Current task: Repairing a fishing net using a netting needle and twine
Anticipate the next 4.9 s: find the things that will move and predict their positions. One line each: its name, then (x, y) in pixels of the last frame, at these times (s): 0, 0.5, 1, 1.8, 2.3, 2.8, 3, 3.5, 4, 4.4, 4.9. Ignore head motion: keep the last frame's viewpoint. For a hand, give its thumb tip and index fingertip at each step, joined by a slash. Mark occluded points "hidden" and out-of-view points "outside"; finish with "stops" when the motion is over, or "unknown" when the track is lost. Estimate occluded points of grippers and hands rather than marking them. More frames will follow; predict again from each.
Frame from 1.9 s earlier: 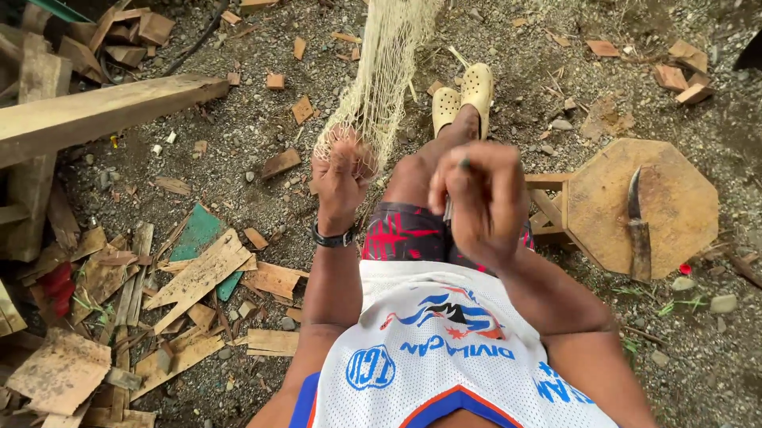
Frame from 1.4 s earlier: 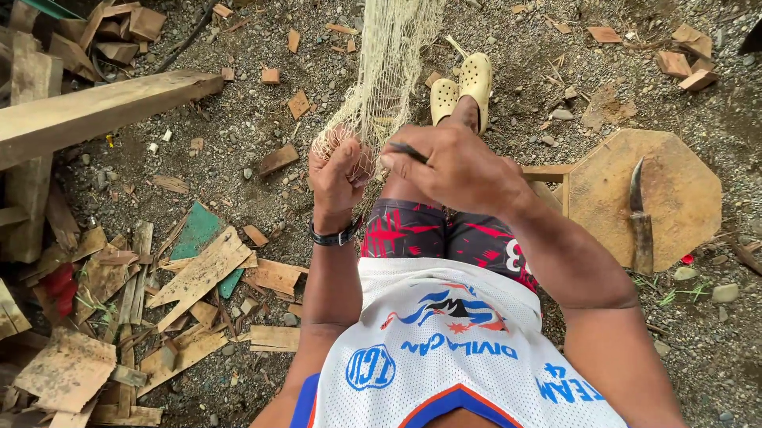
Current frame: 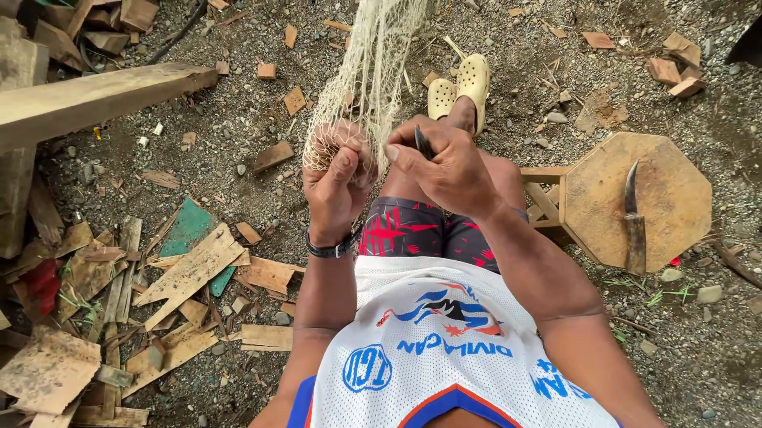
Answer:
grey netting needle: (421, 141) (411, 149) (401, 182) (421, 163) (433, 157) (433, 150) (440, 145) (451, 144) (460, 154) (455, 145) (461, 157)
left hand: (353, 156)/(356, 146) (344, 158)/(357, 162) (361, 167)/(369, 164) (368, 176)/(367, 165) (370, 160)/(373, 152) (371, 159)/(376, 155) (376, 159)/(379, 154) (397, 155)/(395, 147) (399, 159)/(403, 161) (396, 161)/(402, 165) (401, 166)/(403, 163)
right hand: (389, 145)/(385, 148) (371, 149)/(366, 139) (376, 164)/(369, 156) (390, 155)/(386, 143) (393, 146)/(389, 140) (399, 150)/(393, 148) (406, 146)/(399, 143) (411, 149)/(406, 147) (419, 140)/(414, 137) (416, 128)/(412, 128) (424, 141)/(418, 142)

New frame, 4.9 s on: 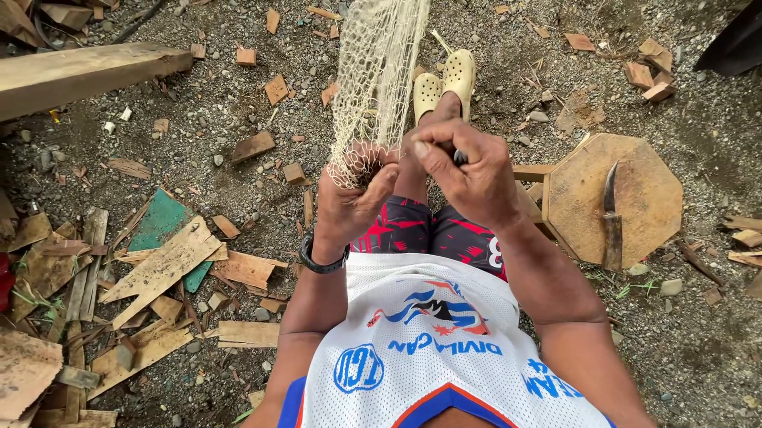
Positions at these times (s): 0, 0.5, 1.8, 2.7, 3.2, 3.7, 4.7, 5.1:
cream fishing net: (376, 86) (388, 94) (389, 83) (386, 82) (394, 86) (401, 91) (403, 89) (412, 87)
grey netting needle: (458, 157) (446, 227) (443, 209) (457, 188) (457, 187) (458, 181) (475, 201) (441, 232)
left hand: (396, 164)/(398, 162) (397, 174)/(405, 170) (383, 154)/(388, 187) (381, 159)/(392, 163) (396, 168)/(402, 164) (403, 172)/(407, 170) (398, 169)/(400, 176) (394, 161)/(402, 176)
right hand: (421, 140)/(415, 140) (415, 202)/(407, 203) (410, 188)/(403, 184) (416, 170)/(407, 172) (416, 164)/(412, 149) (426, 158)/(420, 160) (438, 182)/(425, 179) (428, 197)/(406, 184)

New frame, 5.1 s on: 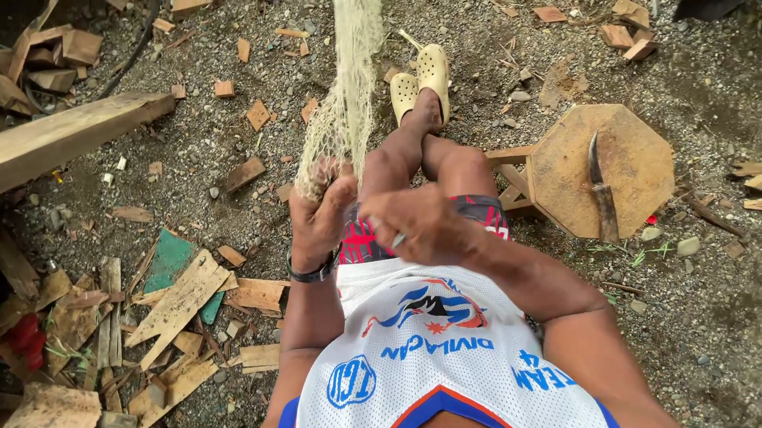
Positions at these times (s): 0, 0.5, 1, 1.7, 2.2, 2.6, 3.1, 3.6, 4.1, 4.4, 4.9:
cream fishing net: (348, 101) (308, 85) (208, 111) (280, 115) (291, 100) (286, 104) (269, 116) (309, 142) (309, 138) (319, 131) (304, 144)
grey netting needle: (399, 239) (340, 246) (379, 213) (426, 172) (440, 316) (422, 352) (448, 328) (475, 310) (507, 356) stops
left hand: (345, 176)/(357, 189) (303, 190)/(294, 179) (165, 228)/(197, 241) (247, 190)/(268, 184) (269, 178)/(273, 169) (261, 187)/(271, 175) (267, 195)/(294, 189) (308, 224)/(342, 229) (342, 225)/(298, 195) (363, 211)/(353, 204) (330, 217)/(303, 221)
right hand: (380, 207)/(355, 198) (341, 242)/(318, 214) (270, 313)/(237, 278) (435, 165)/(426, 142) (441, 347)/(424, 355) (416, 353)/(396, 354) (434, 325)/(428, 319) (524, 387)/(503, 409) (648, 137)/(675, 116) (614, 189)/(634, 187) (594, 183)/(609, 177)

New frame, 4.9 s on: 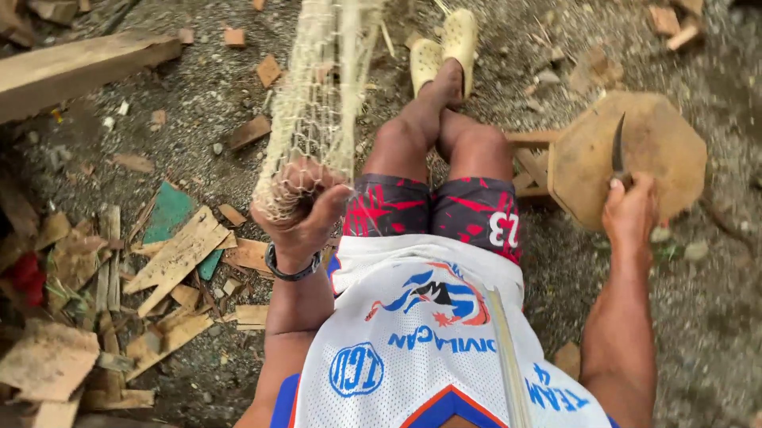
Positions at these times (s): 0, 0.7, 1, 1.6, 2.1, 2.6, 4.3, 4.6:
cream fishing net: (319, 101) (367, 100) (389, 107) (426, 89) (398, 80) (384, 76) (374, 78) (395, 59)
curved knife with wooden handle: (620, 176) (459, 199) (472, 220) (541, 231) (519, 189) (440, 194) (417, 185) (386, 220)
left hand: (339, 185)/(310, 186) (368, 182)/(363, 176) (417, 185)/(418, 171) (451, 179)/(452, 173) (422, 180)/(425, 175) (402, 178)/(404, 174) (392, 181)/(392, 171) (389, 161)/(384, 155)
right hand: (617, 181)/(634, 177) (471, 207)/(454, 181) (424, 223)/(439, 197) (493, 213)/(512, 209) (517, 236)/(471, 186) (432, 198)/(422, 182) (412, 186)/(407, 172) (394, 234)/(384, 218)

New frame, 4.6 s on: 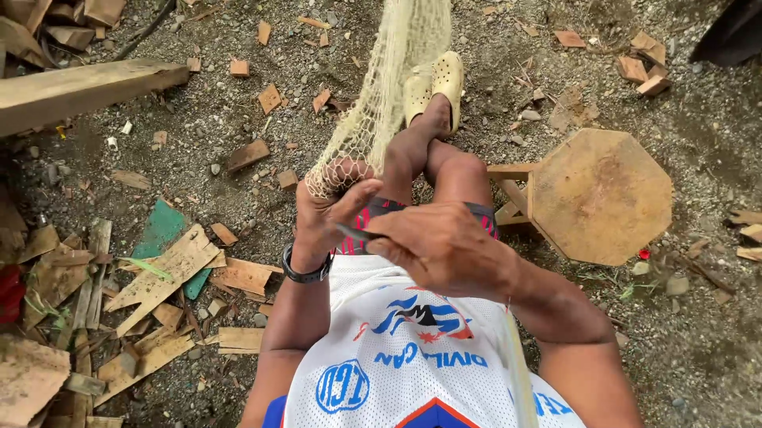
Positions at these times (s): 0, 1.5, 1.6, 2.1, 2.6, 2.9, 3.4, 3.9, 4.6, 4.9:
cream fishing net: (383, 95) (365, 63) (374, 62) (390, 39) (445, 20) (461, 16) (326, 3) (328, 11) (340, 7) (340, 5)
grey netting needle: (519, 369) (465, 267) (467, 275) (475, 182) (484, 199) (539, 215) (456, 194) (452, 214) (461, 212) (464, 211)
curved knife with wooden handle: (369, 237) (591, 191) stops
left hand: (376, 185)/(371, 180) (347, 119)/(364, 120) (353, 118)/(367, 117) (380, 122)/(396, 125) (394, 105)/(407, 107) (323, 66)/(333, 72) (163, 97)/(172, 86) (142, 84)/(149, 70) (174, 71)/(187, 80) (174, 71)/(183, 72)
right hand: (376, 250)/(368, 236) (519, 338)/(497, 331) (496, 290)/(478, 289) (482, 144)/(476, 140) (536, 137)/(518, 132) (599, 179)/(585, 176) (495, 149)/(485, 145) (488, 172)/(481, 186) (497, 176)/(494, 190) (494, 177)/(491, 187)

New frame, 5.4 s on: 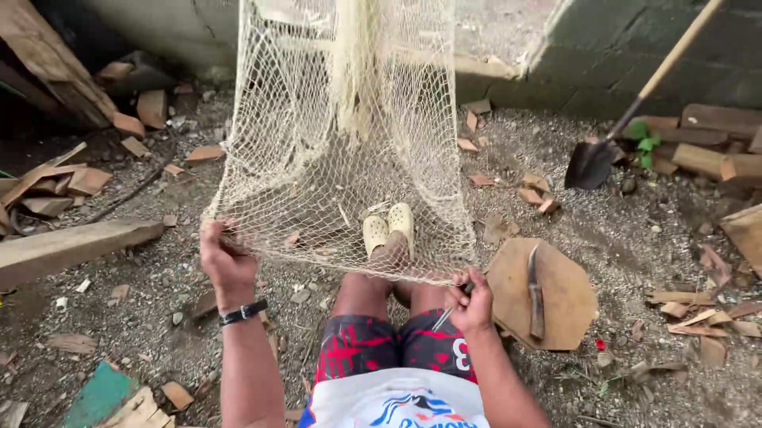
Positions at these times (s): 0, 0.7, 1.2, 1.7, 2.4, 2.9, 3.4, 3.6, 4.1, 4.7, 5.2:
cream fishing net: (345, 149) (376, 145) (281, 169) (279, 181) (300, 217) (326, 252) (340, 234) (330, 231) (349, 244) (364, 233) (357, 214)
grey netting needle: (450, 310) (497, 311) (451, 311) (455, 345) (476, 351) (485, 347) (470, 313) (464, 318) (463, 323) (465, 320) (380, 336)
left hand: (210, 224)/(216, 224) (239, 227)/(247, 225) (92, 310)/(100, 314) (65, 330)/(74, 340) (81, 319)/(102, 317) (76, 326)/(112, 309) (132, 290)/(143, 287) (145, 281)/(149, 266) (152, 275)/(151, 287) (210, 242)/(188, 250) (303, 284)/(323, 282)
right hand: (470, 269)/(465, 280) (519, 273)/(512, 285) (448, 307)/(442, 315) (455, 328)/(455, 276) (488, 352)/(484, 342) (505, 347)/(494, 348) (483, 287)/(481, 280) (475, 293)/(470, 292) (480, 289)/(475, 281) (480, 277)/(473, 270) (386, 285)/(383, 295)

